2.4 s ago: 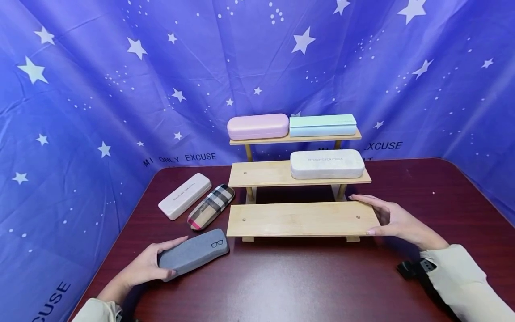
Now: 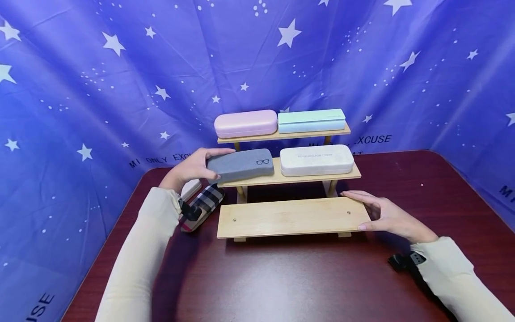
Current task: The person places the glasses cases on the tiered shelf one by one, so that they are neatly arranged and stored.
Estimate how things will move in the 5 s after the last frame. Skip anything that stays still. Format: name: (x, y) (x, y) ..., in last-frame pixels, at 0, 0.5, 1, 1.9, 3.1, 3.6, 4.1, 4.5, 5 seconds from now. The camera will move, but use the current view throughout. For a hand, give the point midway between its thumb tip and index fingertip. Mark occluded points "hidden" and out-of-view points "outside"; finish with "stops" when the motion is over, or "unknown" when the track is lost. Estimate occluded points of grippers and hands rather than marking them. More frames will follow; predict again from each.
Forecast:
gray glasses case with glasses icon: (240, 165) (248, 165) stops
off-white glasses case with lettering: (190, 189) (190, 189) (190, 189) (190, 189) (190, 189) (190, 189) (181, 200) stops
left hand: (230, 164) (238, 164) (242, 164) (229, 159) (163, 191) (157, 198) (162, 204) stops

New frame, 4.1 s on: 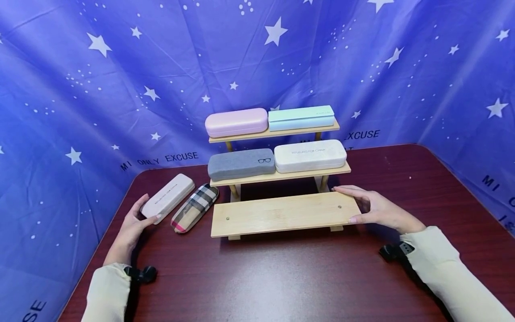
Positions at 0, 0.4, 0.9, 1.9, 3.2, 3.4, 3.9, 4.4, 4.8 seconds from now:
off-white glasses case with lettering: (168, 198) (168, 198) (167, 197) (152, 188) (260, 193) (273, 195) (301, 200) (320, 203) (320, 204)
left hand: (155, 206) (157, 207) (155, 208) (136, 198) (238, 198) (252, 199) (281, 203) (300, 205) (302, 205)

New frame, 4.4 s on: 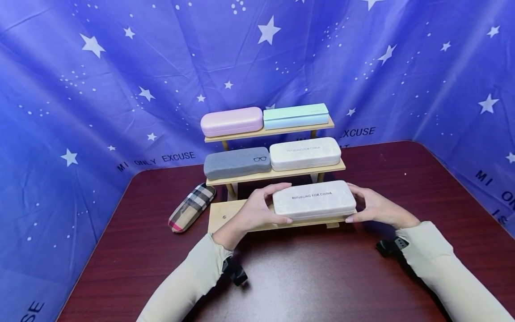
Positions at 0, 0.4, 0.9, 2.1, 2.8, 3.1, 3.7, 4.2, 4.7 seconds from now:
left hand: (295, 203) (297, 203) (297, 203) (235, 198) (184, 197) (181, 199) (190, 206) (191, 207) (181, 209)

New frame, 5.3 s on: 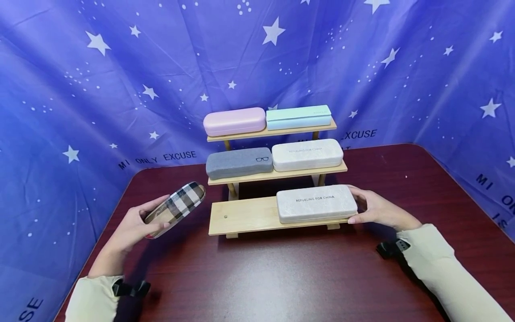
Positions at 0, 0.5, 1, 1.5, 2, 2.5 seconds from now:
plaid glasses case: (175, 209) (191, 208) (224, 209) (243, 211) stops
left hand: (170, 211) (185, 211) (217, 212) (237, 212) stops

